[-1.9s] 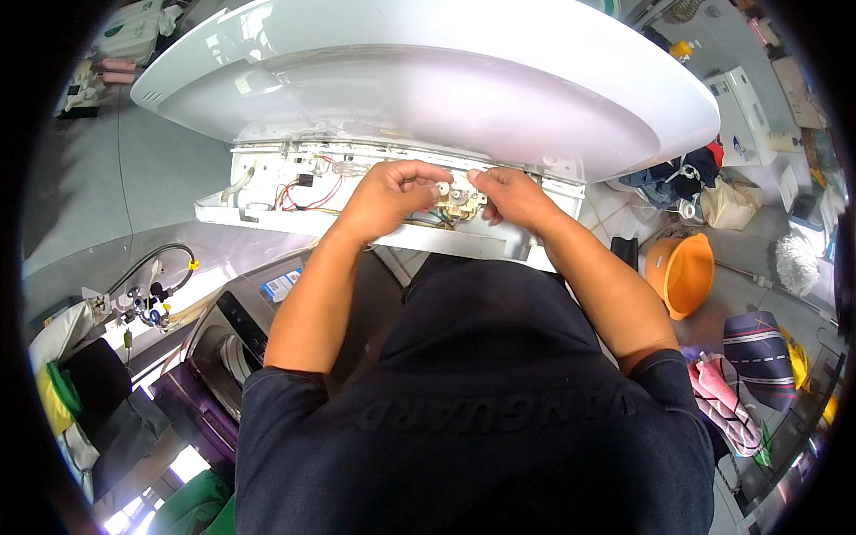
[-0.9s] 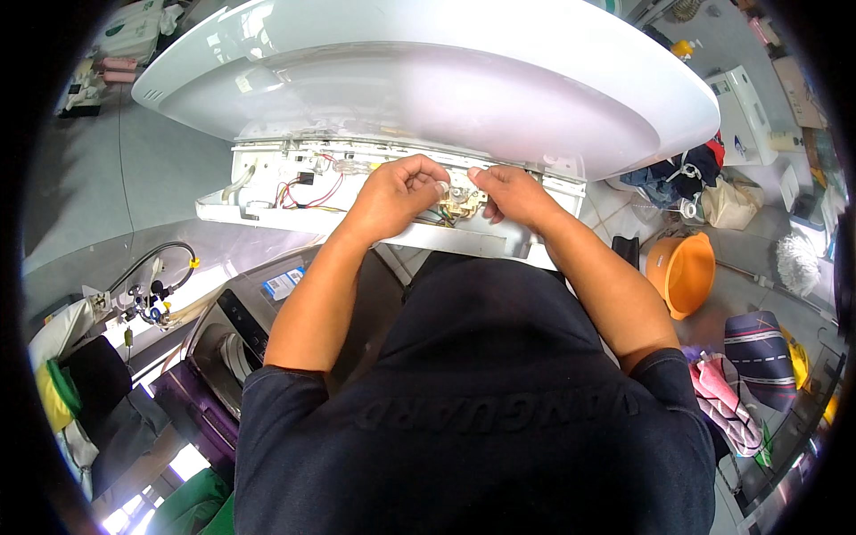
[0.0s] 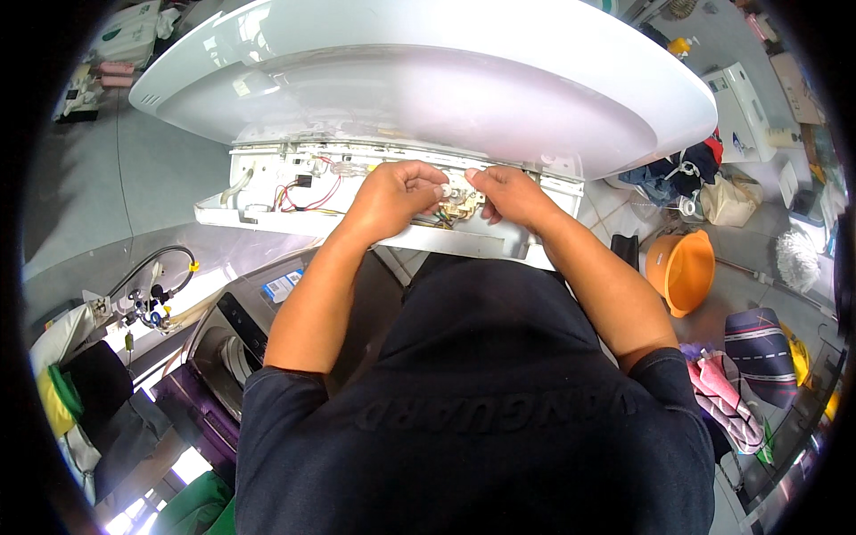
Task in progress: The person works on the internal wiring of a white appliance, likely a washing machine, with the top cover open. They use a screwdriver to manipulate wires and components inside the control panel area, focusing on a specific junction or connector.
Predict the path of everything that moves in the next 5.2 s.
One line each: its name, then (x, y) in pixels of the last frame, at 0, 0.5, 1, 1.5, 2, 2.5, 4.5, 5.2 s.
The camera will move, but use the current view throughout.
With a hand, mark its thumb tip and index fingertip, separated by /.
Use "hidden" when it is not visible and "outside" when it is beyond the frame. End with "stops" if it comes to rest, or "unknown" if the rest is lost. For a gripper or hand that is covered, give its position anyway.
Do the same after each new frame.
right hand: (465, 170)/(478, 198) (465, 170)/(476, 198) (465, 171)/(474, 194) (465, 172)/(475, 195) (464, 171)/(478, 198) (465, 170)/(480, 198) (465, 169)/(462, 184) (461, 172)/(462, 187)

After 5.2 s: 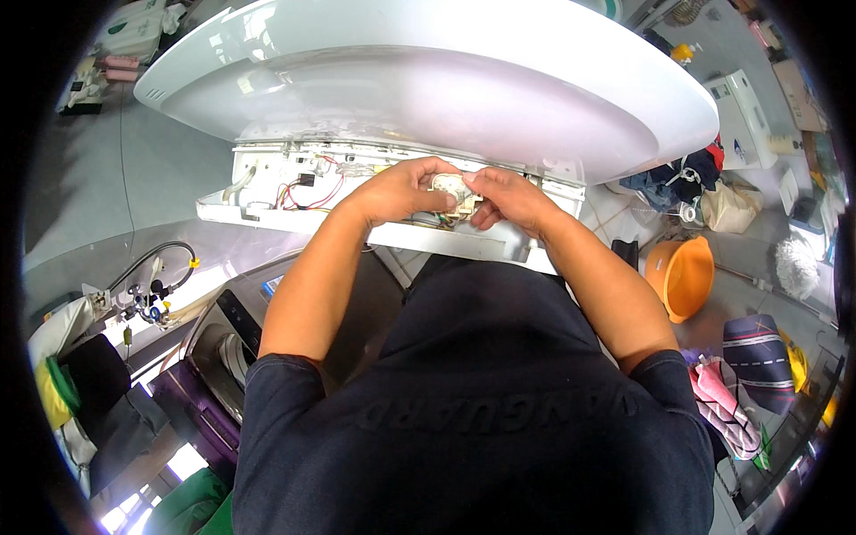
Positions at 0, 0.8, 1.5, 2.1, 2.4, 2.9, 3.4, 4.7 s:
clear plastic timer cover: hidden (414, 191) (398, 183) (431, 193) (435, 186) (433, 188) (440, 183) (453, 192)
left hand: (454, 199)/(460, 180) (405, 209)/(403, 171) (394, 201)/(390, 160) (427, 211)/(437, 158) (432, 210)/(438, 155) (441, 209)/(445, 155) (439, 212)/(436, 152) (447, 220)/(463, 168)

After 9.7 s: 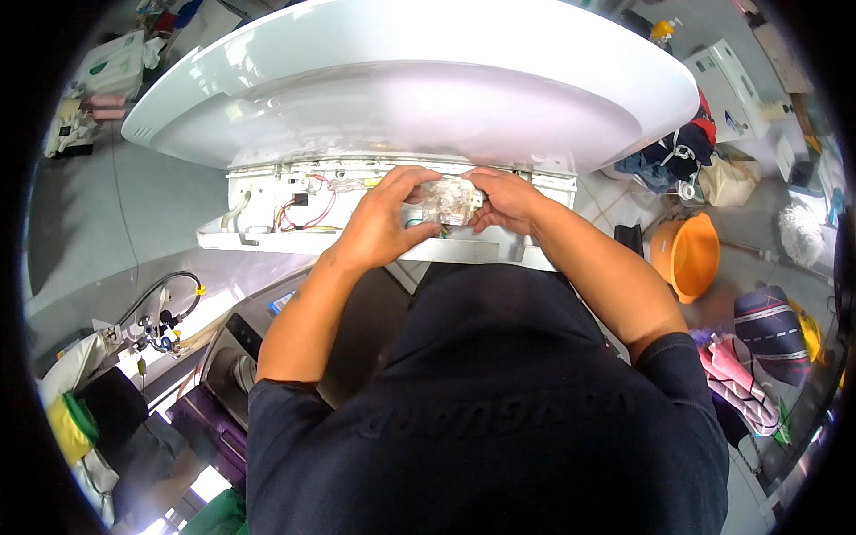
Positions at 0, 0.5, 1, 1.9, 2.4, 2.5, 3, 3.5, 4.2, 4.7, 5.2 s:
clear plastic timer cover: (443, 201) (443, 202) (445, 200) (448, 199) (452, 200) (451, 199) (443, 198) (413, 173) (426, 176) (428, 178) (414, 183)
left hand: (434, 226)/(438, 175) (434, 227)/(439, 176) (436, 227)/(440, 174) (439, 229)/(446, 177) (445, 226)/(451, 176) (444, 225)/(451, 176) (435, 227)/(440, 174) (414, 199)/(410, 147) (437, 210)/(419, 148) (442, 212)/(421, 150) (424, 212)/(410, 155)

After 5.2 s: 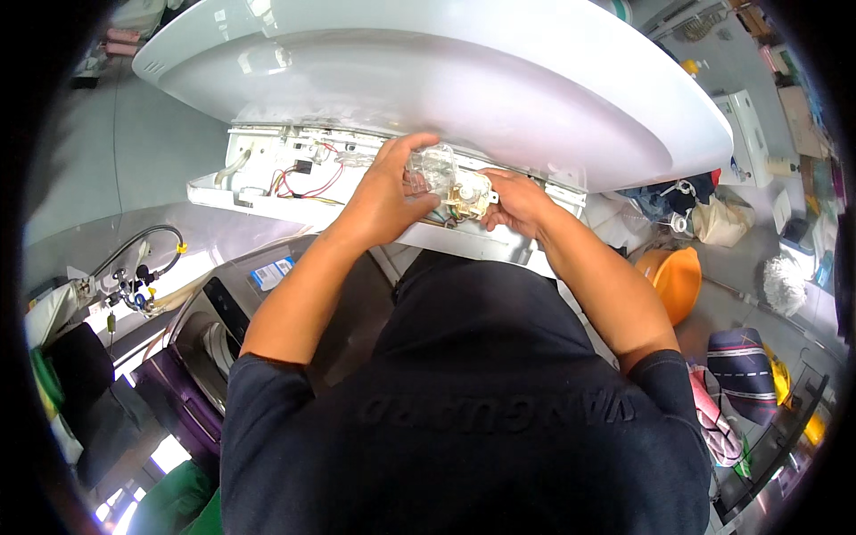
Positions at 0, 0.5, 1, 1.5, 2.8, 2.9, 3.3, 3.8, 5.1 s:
cream plastic timer mechanism with wires: (471, 194) (467, 193) (462, 193) (458, 195) (460, 192) (461, 193) (461, 196) (462, 193) (438, 170)
clear plastic timer cover: (431, 170) (431, 169) (438, 175) (441, 180) (443, 181) (439, 181) (408, 171) hidden hidden
left hand: (435, 201)/(432, 141) (432, 193)/(432, 138) (451, 209)/(437, 145) (455, 211)/(438, 148) (462, 211)/(437, 150) (461, 207)/(433, 150) (423, 188)/(426, 164) (448, 192)/(432, 184) (432, 176)/(437, 167)
right hand: (477, 175)/(463, 181) (470, 174)/(458, 185) (465, 177)/(452, 185) (463, 178)/(449, 184) (466, 177)/(452, 182) (468, 177)/(453, 182) (467, 179)/(454, 186) (472, 175)/(456, 182) (462, 162)/(462, 161)

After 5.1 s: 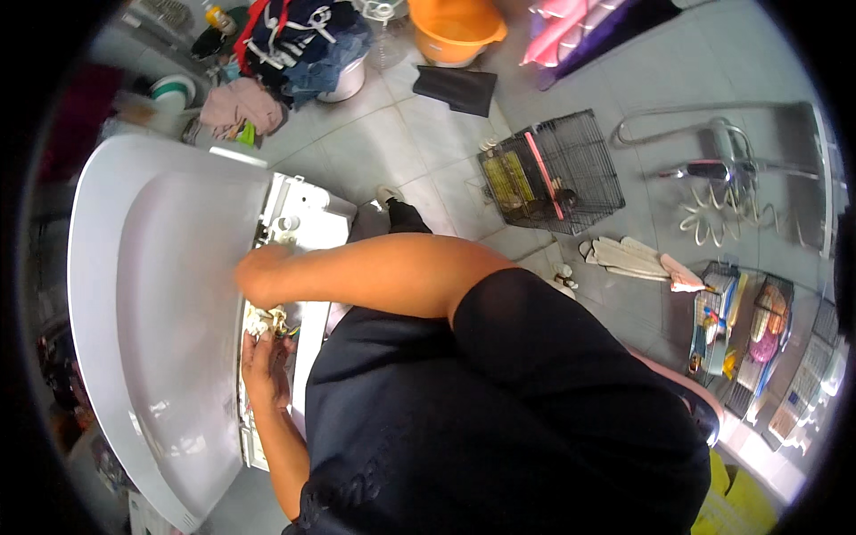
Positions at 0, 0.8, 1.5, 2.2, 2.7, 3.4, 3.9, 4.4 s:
cream plastic timer mechanism with wires: (265, 321) (277, 305) stops
left hand: (267, 330)/(265, 318) (286, 309)/(278, 303) stops
right hand: (264, 291)/(266, 287) (281, 287)/(285, 277) (286, 297)/(288, 284) (284, 299)/(284, 291) (287, 301)/(286, 285) (284, 294)/(278, 270) (286, 290)/(278, 275) (282, 293)/(278, 278)

